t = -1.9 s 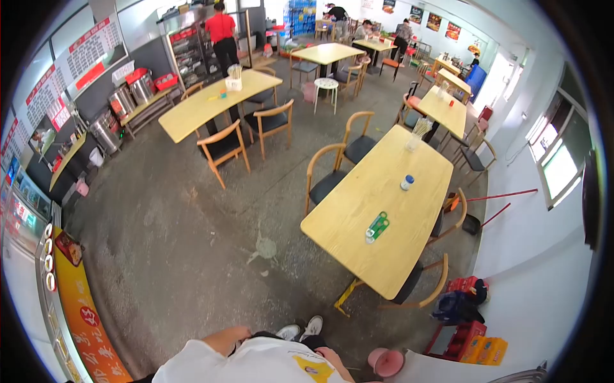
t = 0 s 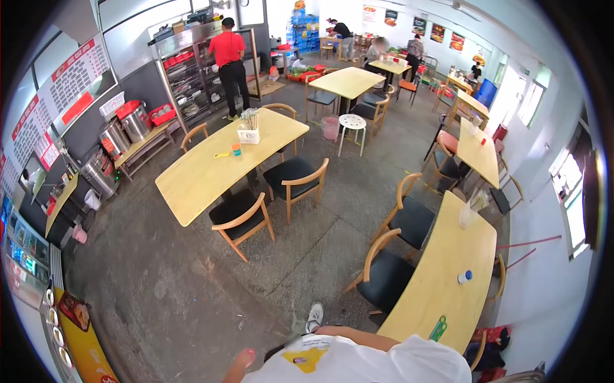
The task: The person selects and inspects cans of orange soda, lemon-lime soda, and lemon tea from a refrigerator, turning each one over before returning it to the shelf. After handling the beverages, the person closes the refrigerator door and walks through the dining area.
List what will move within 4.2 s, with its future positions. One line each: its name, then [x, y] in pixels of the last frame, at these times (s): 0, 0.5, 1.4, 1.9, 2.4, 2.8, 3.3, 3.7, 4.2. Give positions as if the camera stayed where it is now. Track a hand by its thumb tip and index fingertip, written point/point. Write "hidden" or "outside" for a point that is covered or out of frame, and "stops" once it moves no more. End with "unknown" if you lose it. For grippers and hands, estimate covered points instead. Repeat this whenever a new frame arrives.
left hand: [256, 355]/[256, 353] [261, 309]/[260, 310] [286, 219]/[286, 220] [301, 217]/[299, 220] [278, 199]/[278, 200] [276, 197]/[277, 198] [282, 196]/[283, 195] [280, 198]/[281, 197] [277, 201]/[278, 201]

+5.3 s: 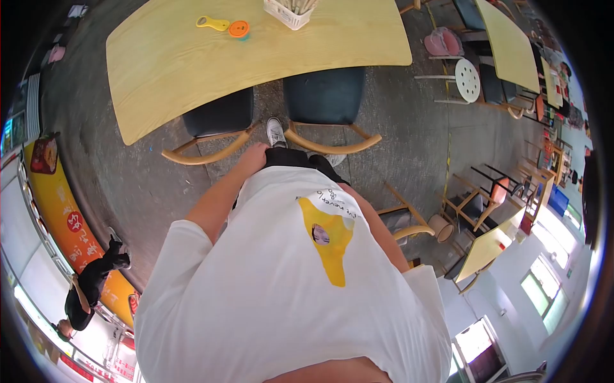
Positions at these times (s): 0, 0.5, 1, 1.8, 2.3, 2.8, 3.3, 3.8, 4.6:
left hand: [262, 154]/[268, 149] [268, 151]/[273, 147] [282, 142]/[284, 140] [334, 141]/[332, 136] [339, 135]/[331, 132] [339, 141]/[331, 141] [347, 133]/[346, 140] [347, 142]/[347, 146] [385, 145]/[385, 141]
right hand: [331, 191]/[325, 189] [330, 198]/[327, 201] [359, 213]/[354, 211] [365, 239]/[361, 237] [365, 236]/[361, 231] [405, 221]/[401, 220] [445, 196]/[441, 199] [461, 152]/[458, 157] [459, 77]/[460, 79]

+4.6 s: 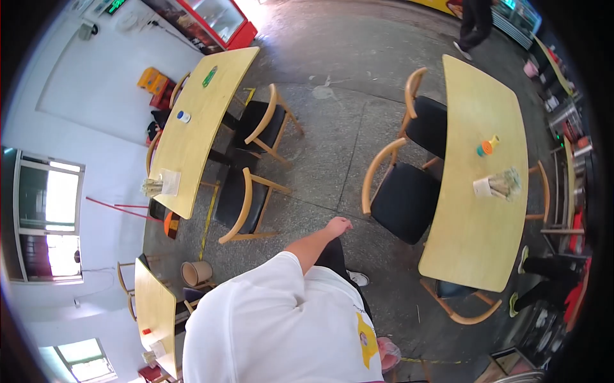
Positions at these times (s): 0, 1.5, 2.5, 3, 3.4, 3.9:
left hand: [350, 224]/[351, 227] [329, 189]/[330, 191] [294, 264]/[297, 261] [265, 323]/[269, 322] [253, 312]/[257, 311] [196, 299]/[199, 299]
right hand: [376, 337]/[372, 338] [471, 230]/[479, 229] [417, 227]/[424, 229] [293, 218]/[300, 220] [219, 242]/[226, 239] [183, 231]/[190, 228]

